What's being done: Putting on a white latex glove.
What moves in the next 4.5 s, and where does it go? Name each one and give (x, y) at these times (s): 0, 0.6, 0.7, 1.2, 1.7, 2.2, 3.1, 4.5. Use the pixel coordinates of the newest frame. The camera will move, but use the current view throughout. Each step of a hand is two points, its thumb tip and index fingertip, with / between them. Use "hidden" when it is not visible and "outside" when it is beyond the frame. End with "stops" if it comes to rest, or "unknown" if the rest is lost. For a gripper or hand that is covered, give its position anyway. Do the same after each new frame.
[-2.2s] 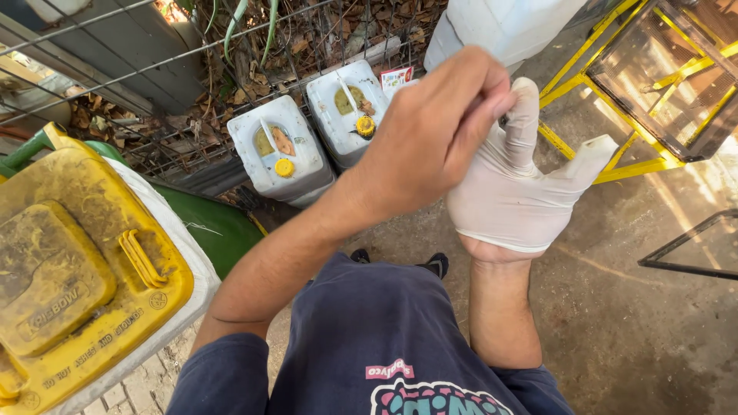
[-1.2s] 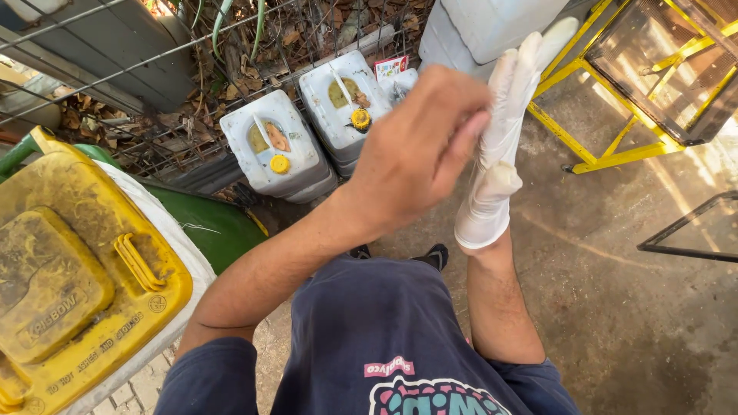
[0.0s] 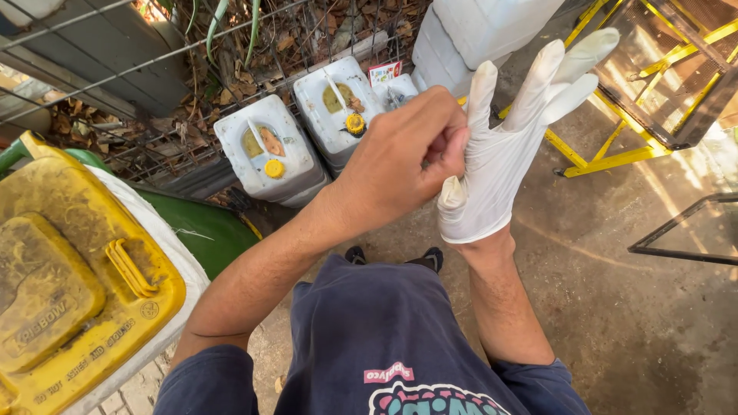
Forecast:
white latex glove: (498, 156) (489, 186) (497, 183) (502, 154) (543, 165) (612, 164) (552, 174) (563, 155)
left hand: (467, 132)/(456, 129) (466, 146)/(458, 142) (459, 133)/(457, 116) (488, 168)/(483, 94) (474, 115)/(479, 91) (522, 129)/(508, 126) (510, 59)/(512, 77) (478, 138)/(477, 106)
right hand: (454, 166)/(490, 67) (567, 179)/(489, 77) (599, 160)/(484, 74) (607, 133)/(527, 56) (664, 139)/(598, 58) outside/(680, 39) (671, 156)/(579, 92) (686, 135)/(603, 38)

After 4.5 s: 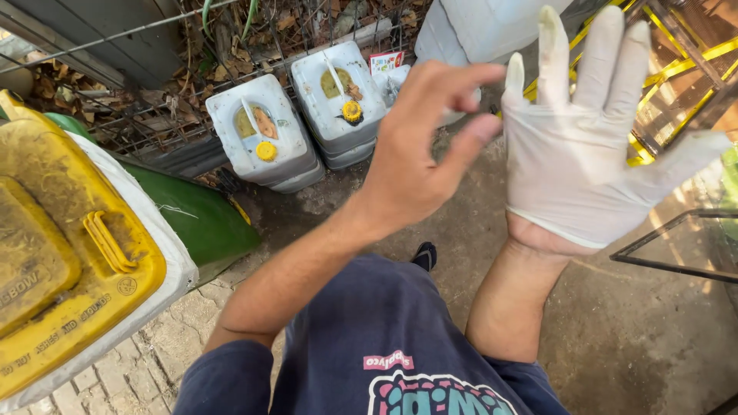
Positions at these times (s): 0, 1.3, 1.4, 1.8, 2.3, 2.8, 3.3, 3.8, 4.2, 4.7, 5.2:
white latex glove: (577, 159) (576, 177) (583, 184) (574, 191) (583, 189) (585, 180) (645, 208) outside outside outside outside
left hand: (497, 133)/(500, 99) (488, 79)/(497, 88) (468, 54)/(476, 73) (501, 74)/(494, 94) (487, 85)/(491, 80) (523, 168)/(501, 171) (534, 235)/(529, 229) (718, 180)/(695, 173) outside outside outside
right hand: (705, 149)/(633, 41) (713, 175)/(639, 56) (721, 180)/(651, 62) (711, 189)/(636, 71) (724, 203)/(668, 71) (717, 189)/(666, 68) outside/(721, 100) outside outside outside outside

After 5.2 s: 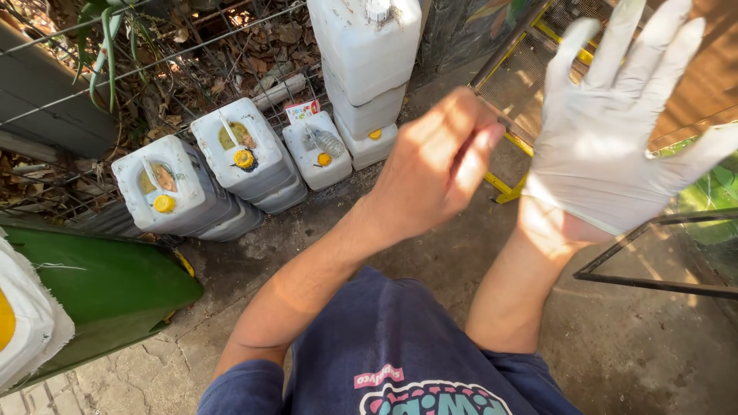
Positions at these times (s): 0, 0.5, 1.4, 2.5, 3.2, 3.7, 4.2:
white latex glove: (605, 144) (571, 155) (538, 150) (447, 147) (309, 124) (163, 119) (102, 92)
left hand: (492, 114)/(485, 117) (502, 106)/(486, 112) (458, 96)/(447, 101) (383, 117)/(382, 124) (233, 119)/(231, 127) (79, 108)/(104, 98) (35, 93)/(50, 95)
right hand: (733, 143)/(684, 28) (706, 149)/(643, 41) (662, 139)/(589, 33) (531, 108)/(451, 43) (386, 80)/(307, 29) (230, 69)/(168, 16) (154, 24)/outside

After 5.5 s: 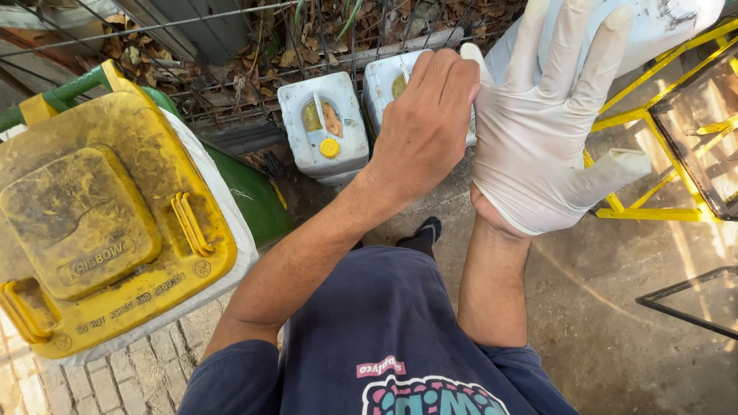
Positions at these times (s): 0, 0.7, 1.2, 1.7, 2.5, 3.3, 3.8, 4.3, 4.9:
white latex glove: (536, 144) (534, 135) (530, 133) (536, 135) (519, 141) (542, 151) (551, 144) (532, 144) (543, 127)
left hand: (475, 88)/(472, 76) (454, 92)/(479, 97) (466, 99)/(465, 97) (473, 87)/(458, 88) (469, 96)/(470, 80) (474, 86)/(455, 96) (463, 107)/(453, 100) (472, 105)/(474, 89) (484, 123)/(480, 111)
right hand: (686, 158)/(624, 22) (659, 122)/(593, 25) (667, 102)/(596, 15) (666, 130)/(614, 25) (630, 187)/(602, 58) (714, 174)/(671, 27) (730, 152)/(655, 19) (592, 153)/(555, 72) (656, 136)/(616, 41)

